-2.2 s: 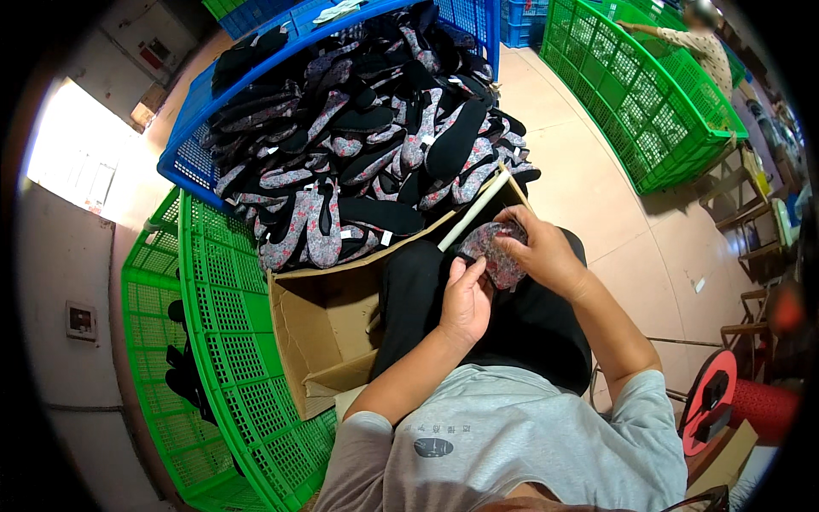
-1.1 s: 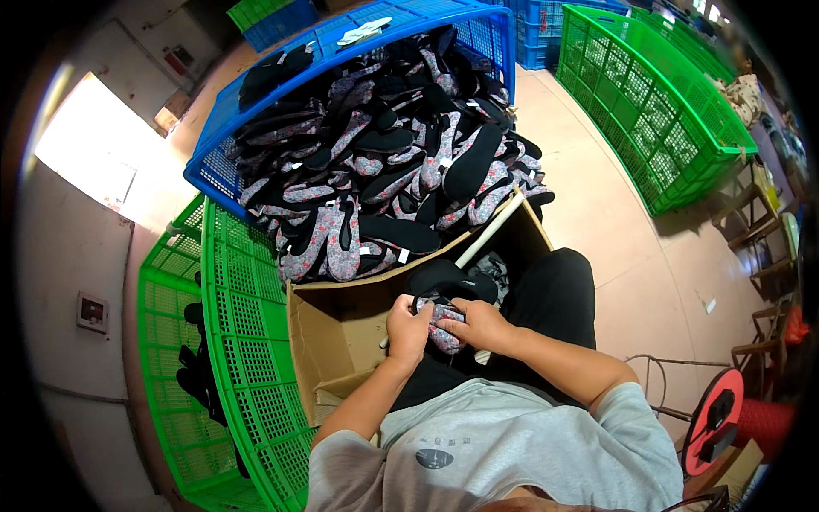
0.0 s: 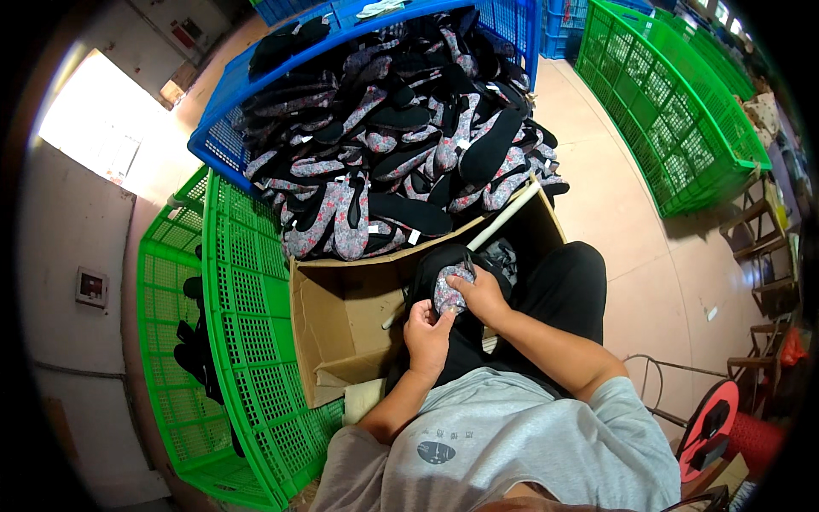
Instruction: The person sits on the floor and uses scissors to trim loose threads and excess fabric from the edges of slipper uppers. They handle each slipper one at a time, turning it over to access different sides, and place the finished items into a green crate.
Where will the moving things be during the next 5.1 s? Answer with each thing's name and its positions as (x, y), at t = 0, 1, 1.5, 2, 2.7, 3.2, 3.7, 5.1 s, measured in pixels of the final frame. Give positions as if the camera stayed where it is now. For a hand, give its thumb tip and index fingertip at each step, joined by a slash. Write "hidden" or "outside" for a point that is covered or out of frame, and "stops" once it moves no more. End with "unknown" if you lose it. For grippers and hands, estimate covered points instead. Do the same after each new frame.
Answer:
black slipper with floral lining: (450, 289) (456, 302) (448, 309) (447, 299) (438, 280) (444, 303) (443, 301) (443, 283)
scissors: (468, 262) (491, 297) (482, 298) (475, 297) (457, 291) (472, 302) (496, 287) (490, 274)
left hand: (451, 310)/(438, 306) (428, 301)/(432, 290) (451, 327)/(452, 304) (446, 304)/(441, 285) (418, 273)/(415, 270) (424, 284)/(422, 276) (400, 261)/(392, 248) (412, 237)/(403, 228)
right hand: (450, 278)/(453, 275) (476, 308)/(485, 295) (465, 307)/(475, 308) (464, 309)/(472, 306) (448, 304)/(452, 299) (457, 314)/(463, 311) (477, 301)/(484, 298) (478, 283)/(476, 270)

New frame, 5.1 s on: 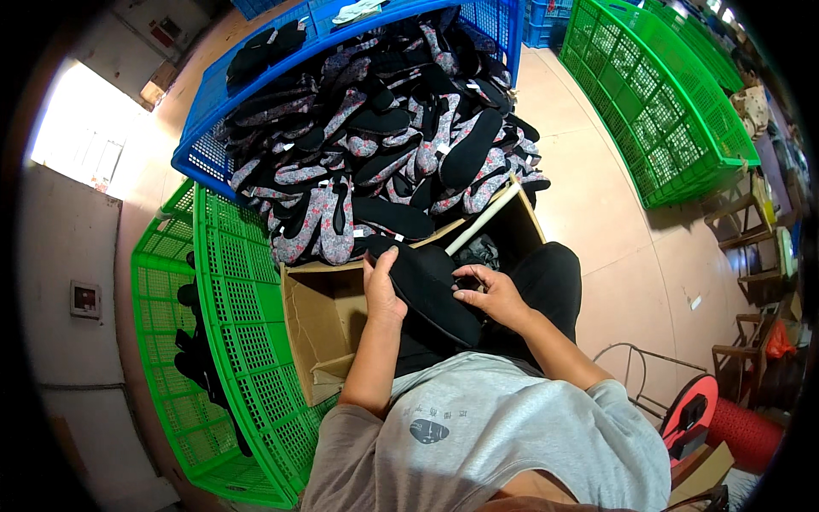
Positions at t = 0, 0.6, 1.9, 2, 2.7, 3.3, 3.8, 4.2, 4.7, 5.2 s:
black slipper with floral lining: (426, 292) (429, 295) (411, 270) (411, 270) (455, 295) (442, 289) (430, 284) (441, 294) (451, 298) (445, 322)
scissors: (470, 283) (503, 264) (506, 268) (506, 268) (501, 275) (497, 280) (497, 273) (513, 272) (524, 269) (511, 279)
left hand: (394, 250)/(386, 239) (398, 249)/(392, 239) (379, 256)/(358, 232) (380, 259)/(358, 232) (465, 316)/(449, 256) (423, 275)/(413, 262) (386, 268)/(379, 254) (372, 275)/(375, 268) (393, 290)/(397, 280) (405, 338)/(408, 337)
right hand: (459, 292)/(456, 279) (488, 262)/(486, 267) (492, 266)/(487, 266) (491, 268)/(486, 265) (469, 318)/(465, 311) (493, 302)/(483, 285) (495, 284)/(485, 284) (506, 267)/(497, 278) (515, 265)/(512, 272) (502, 277)/(498, 288)

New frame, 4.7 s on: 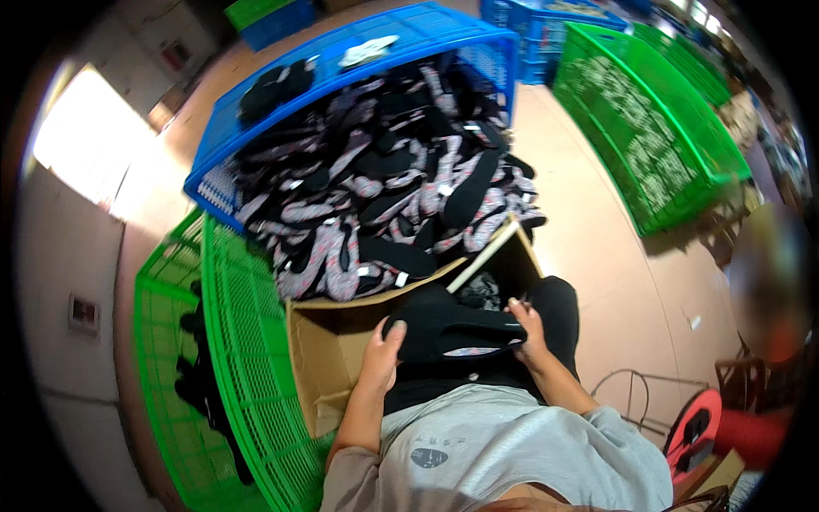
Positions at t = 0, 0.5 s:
black slipper with floral lining: (454, 333) (449, 355)
left hand: (399, 325)/(403, 316) (411, 370)/(413, 369)
right hand: (514, 300)/(512, 307) (503, 311)/(499, 322)

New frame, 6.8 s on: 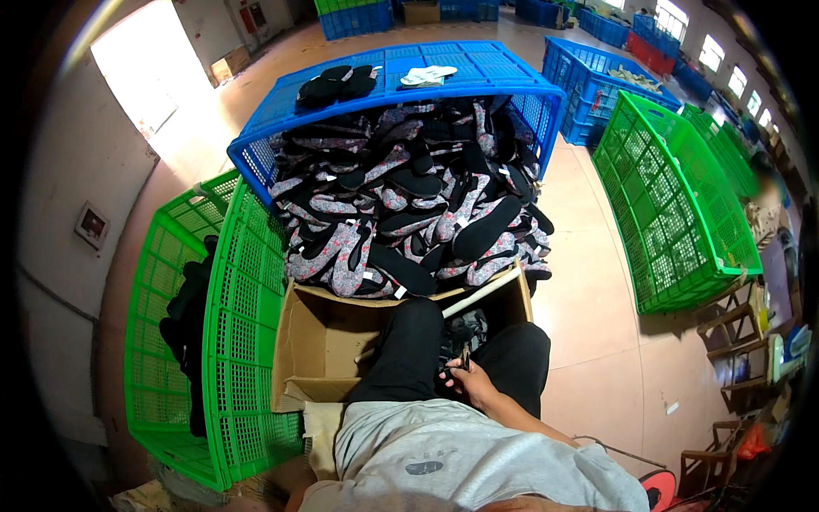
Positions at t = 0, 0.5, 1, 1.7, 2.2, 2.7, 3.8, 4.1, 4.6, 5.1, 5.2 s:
scissors: (465, 358) (466, 357) (465, 355) (474, 354) (512, 323) (548, 315) (548, 325) stops
white insole-shaped card with writing: (429, 76) (429, 76) (429, 76) (429, 76) (429, 76) (429, 76) (433, 71) (433, 73) (433, 72) (407, 61) (400, 60)
right hand: (453, 370)/(449, 365) (453, 368)/(451, 364) (452, 366)/(451, 361) (462, 364)/(457, 355) (498, 326)/(492, 314) (535, 310)/(532, 300) (537, 319)/(534, 313) stops

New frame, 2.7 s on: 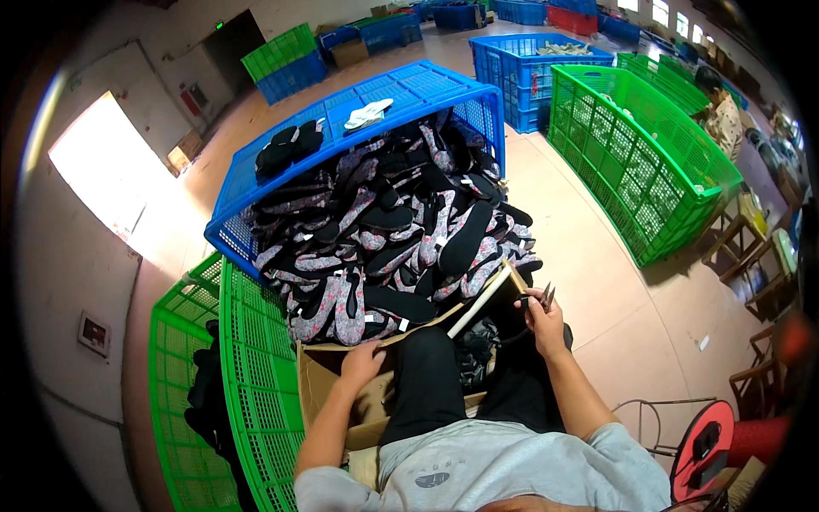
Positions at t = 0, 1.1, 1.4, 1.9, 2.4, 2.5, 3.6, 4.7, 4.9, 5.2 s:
white insole-shaped card with writing: (369, 113) (369, 110) (369, 112) (369, 110) (342, 108) (337, 108) (354, 118) (366, 112) stops
left hand: (382, 354)/(378, 344) (352, 132)/(342, 126) (347, 122)/(329, 125) (349, 127)/(341, 127) (337, 130)/(334, 127) (334, 130)/(329, 128) (346, 127)/(348, 129) (358, 124)/(351, 125) (356, 124)/(354, 123) (366, 129)/(368, 124)

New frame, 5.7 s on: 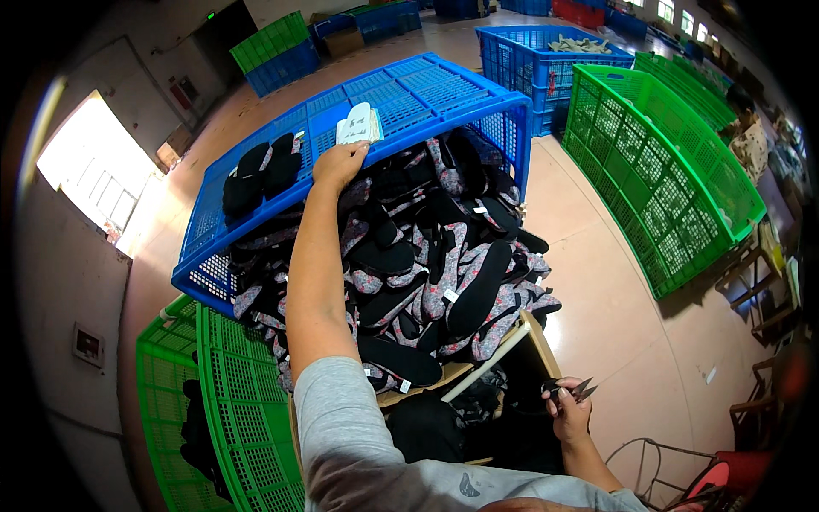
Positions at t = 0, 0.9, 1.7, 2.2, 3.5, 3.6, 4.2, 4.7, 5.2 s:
scissors: (577, 392) (574, 392) (578, 393) (579, 393) (498, 451) (498, 450) (498, 450) (499, 450) (505, 445)
inside-out floral and black slipper: (384, 380) (384, 380) (384, 380) (378, 381) (423, 487) (425, 487) (434, 494) stops
left hand: (366, 148)/(363, 147) (413, 339)/(406, 309) (408, 385)/(398, 364) (388, 379)/(379, 369) (450, 487)/(440, 448) (453, 487)/(444, 450) (455, 461)/(455, 445) (464, 452)/(460, 452) (466, 441)/(462, 446)

